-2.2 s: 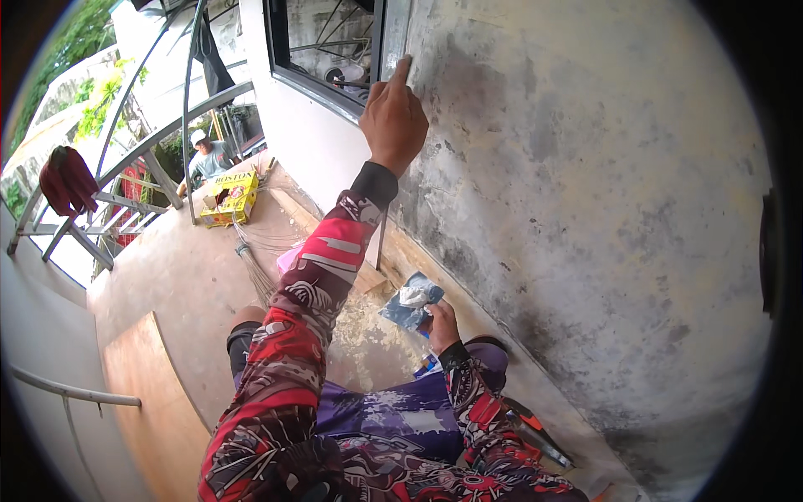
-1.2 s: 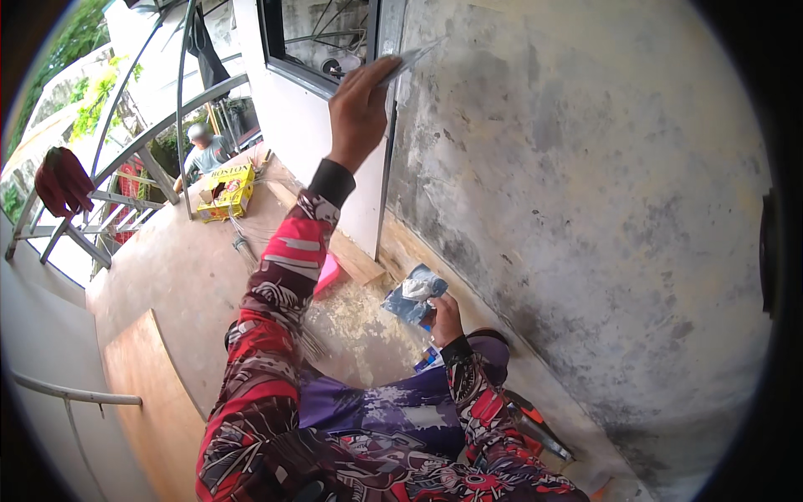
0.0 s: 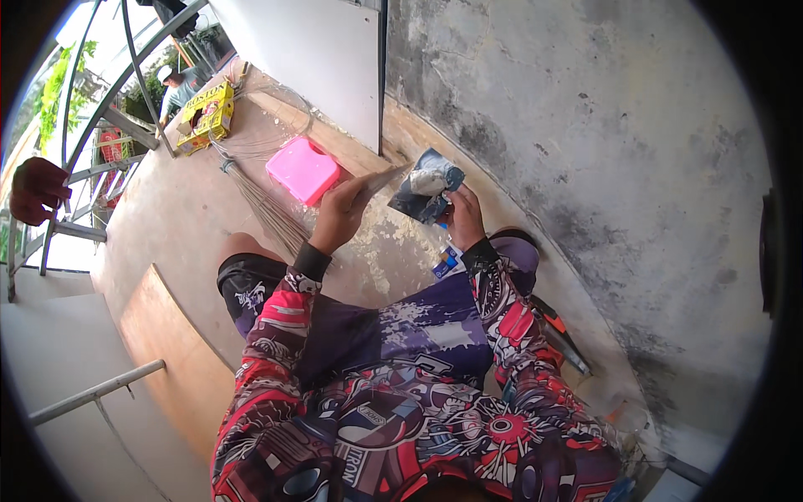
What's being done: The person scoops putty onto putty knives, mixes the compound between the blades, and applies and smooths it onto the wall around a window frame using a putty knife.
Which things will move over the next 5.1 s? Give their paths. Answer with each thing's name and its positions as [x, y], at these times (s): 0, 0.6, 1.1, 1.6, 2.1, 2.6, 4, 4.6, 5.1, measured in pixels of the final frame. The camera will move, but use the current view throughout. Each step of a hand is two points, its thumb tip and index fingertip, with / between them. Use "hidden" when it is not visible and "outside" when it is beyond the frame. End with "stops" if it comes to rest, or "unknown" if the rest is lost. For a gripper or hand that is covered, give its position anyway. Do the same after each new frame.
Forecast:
flat steel putty knife with black grip: [383, 178] [395, 215] [327, 73] outside outside outside hidden outside outside
blue steel putty knife with lump of white putty: [425, 187] [426, 198] [434, 205] [447, 210] [451, 202] [428, 210] [442, 212] stops
left hand: [366, 197]/[376, 181] [396, 231]/[418, 219] [328, 96]/[331, 86] outside [431, 2]/outside outside unknown
right hand: [445, 196]/[436, 185] [444, 200]/[435, 196] [454, 210]/[443, 197] [467, 213]/[460, 206] [470, 209]/[460, 193] [452, 214]/[442, 199] [465, 218]/[456, 204] [455, 210]/[445, 196] [461, 214]/[453, 202]

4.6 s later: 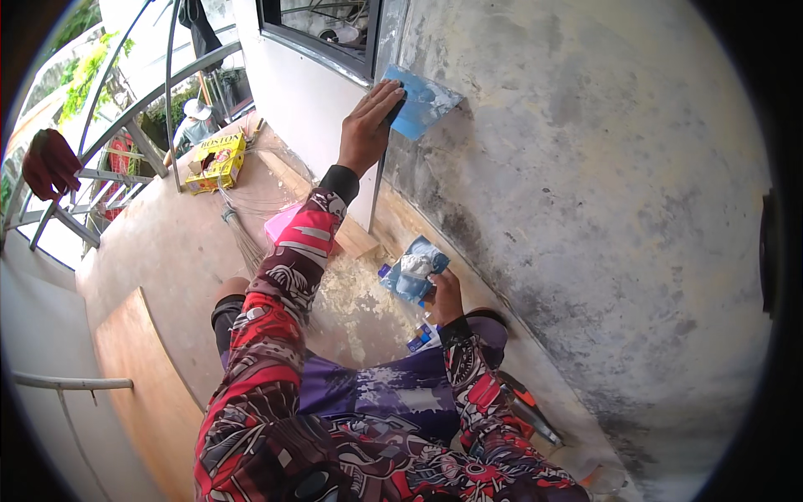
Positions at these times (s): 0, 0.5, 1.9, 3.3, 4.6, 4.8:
flat steel putty knife with black grip: [418, 103] [417, 59] [365, 261] [381, 261] [396, 285] [373, 292]
blue steel putty knife with lump of white putty: [415, 270] [419, 273] [419, 253] [408, 255] [414, 268] [412, 266]
left hand: [392, 106]/[402, 91] [398, 93]/[402, 91] [361, 270]/[365, 258] [363, 278]/[376, 261] [368, 292]/[385, 283] [356, 290]/[366, 283]

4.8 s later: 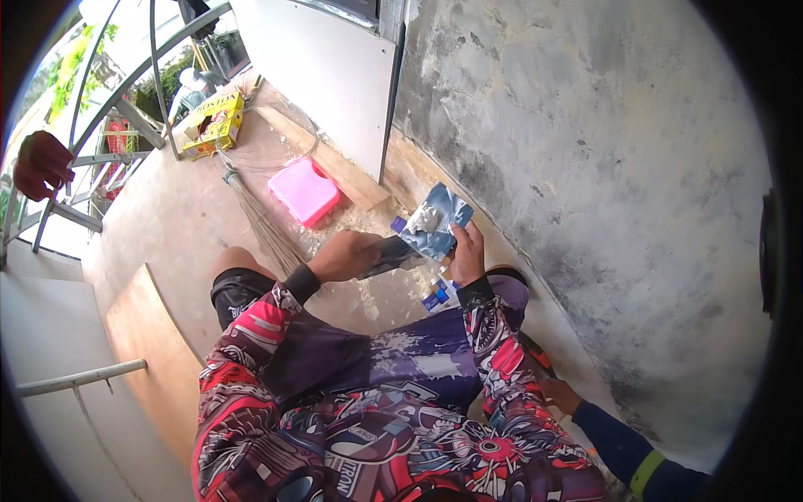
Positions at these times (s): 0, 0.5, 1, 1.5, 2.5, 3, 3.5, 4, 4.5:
flat steel putty knife with black grip: [391, 255] [386, 53] [423, 44] [382, 51] outside [380, 32] outside outside outside
blue steel putty knife with lump of white putty: [435, 222] [433, 239] [451, 232] [427, 231] [438, 233] [436, 236] [438, 241] [444, 245] [442, 251]
left hand: [371, 253]/[383, 244] [381, 87]/[378, 62] [432, 85]/[425, 48] [390, 76]/[378, 48] [421, 36]/outside [392, 62]/[383, 31] outside [449, 11]/outside [419, 12]/outside
right hand: [451, 225]/[444, 216] [458, 237]/[448, 225] [474, 232]/[466, 222] [448, 232]/[439, 223] [442, 243]/[443, 228] [452, 239]/[446, 228] [460, 244]/[453, 232] [467, 248]/[461, 238] [467, 251]/[459, 240]

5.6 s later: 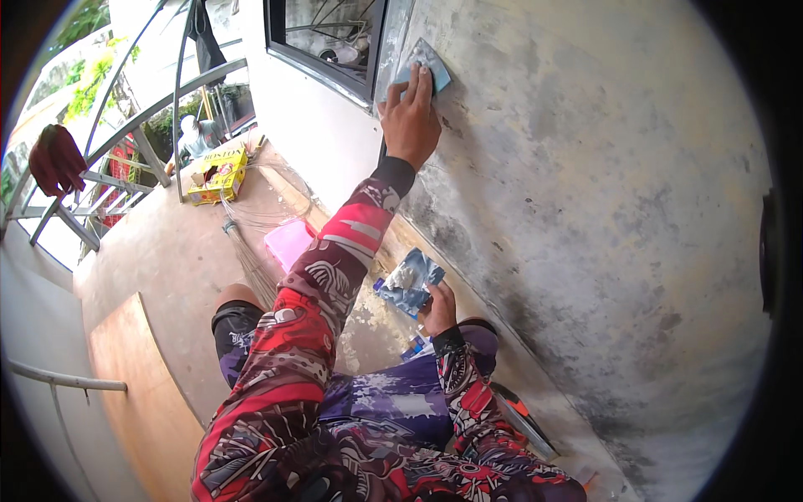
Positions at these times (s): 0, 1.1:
flat steel putty knife with black grip: [424, 69] [393, 43]
left hand: [429, 105]/[426, 71] [386, 69]/[386, 52]

